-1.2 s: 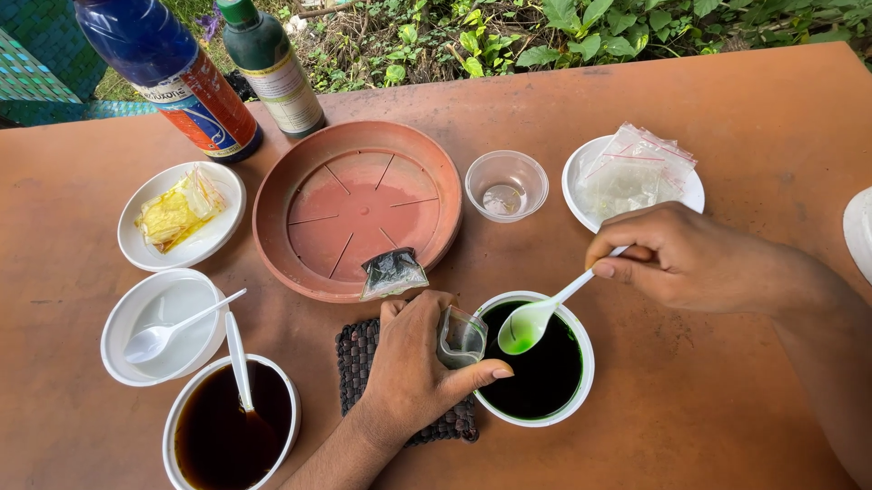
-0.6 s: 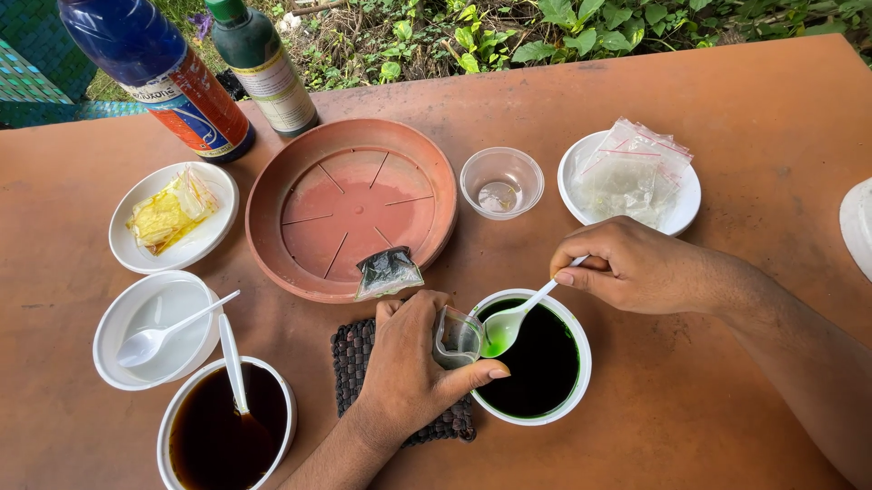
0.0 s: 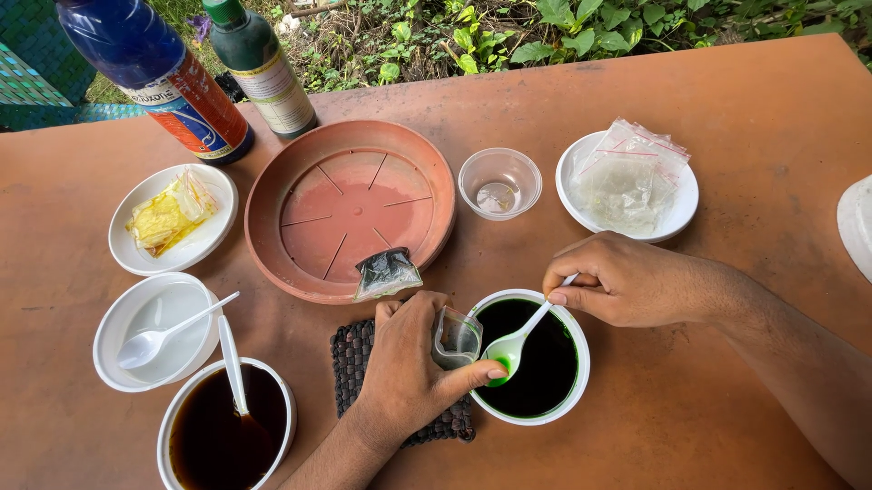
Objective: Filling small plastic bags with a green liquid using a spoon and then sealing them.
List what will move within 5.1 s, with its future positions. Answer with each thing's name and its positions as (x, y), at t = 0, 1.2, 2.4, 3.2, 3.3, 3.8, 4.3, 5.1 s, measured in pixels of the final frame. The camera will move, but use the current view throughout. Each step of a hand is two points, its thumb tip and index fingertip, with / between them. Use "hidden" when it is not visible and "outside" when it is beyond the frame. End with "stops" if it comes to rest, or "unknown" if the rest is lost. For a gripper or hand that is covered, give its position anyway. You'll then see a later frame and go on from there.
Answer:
white plastic spoon stained green: (520, 336) (557, 361) (520, 298) (494, 330) (493, 329) (546, 302) (528, 330) (549, 350)
right hand: (551, 299)/(555, 312) (580, 312)/(600, 330) (593, 263)/(586, 270) (562, 313)/(562, 313) (564, 312)/(561, 303) (596, 256)/(598, 273) (558, 287)/(563, 307) (577, 296)/(591, 321)

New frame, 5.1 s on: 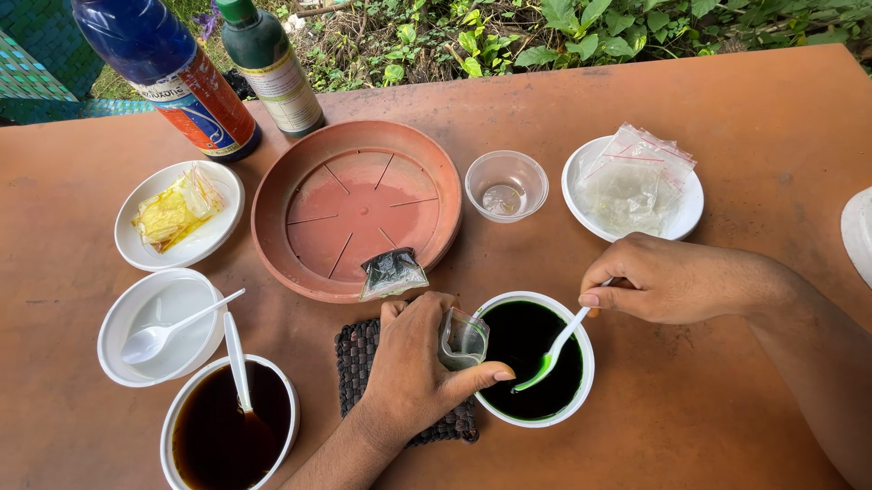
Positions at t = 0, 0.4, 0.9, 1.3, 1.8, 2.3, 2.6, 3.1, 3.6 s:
white plastic spoon stained green: (553, 353) (577, 330) (527, 322) (524, 334) (532, 349) (547, 359) (554, 363) (572, 357) (563, 313)
right hand: (583, 299)/(596, 324) (624, 279)/(632, 300) (567, 281)/(568, 299) (558, 293)/(564, 313) (558, 308)/(577, 324) (569, 314)/(593, 329) (572, 317)/(601, 334) (594, 310)/(627, 327) (613, 265)/(626, 289)

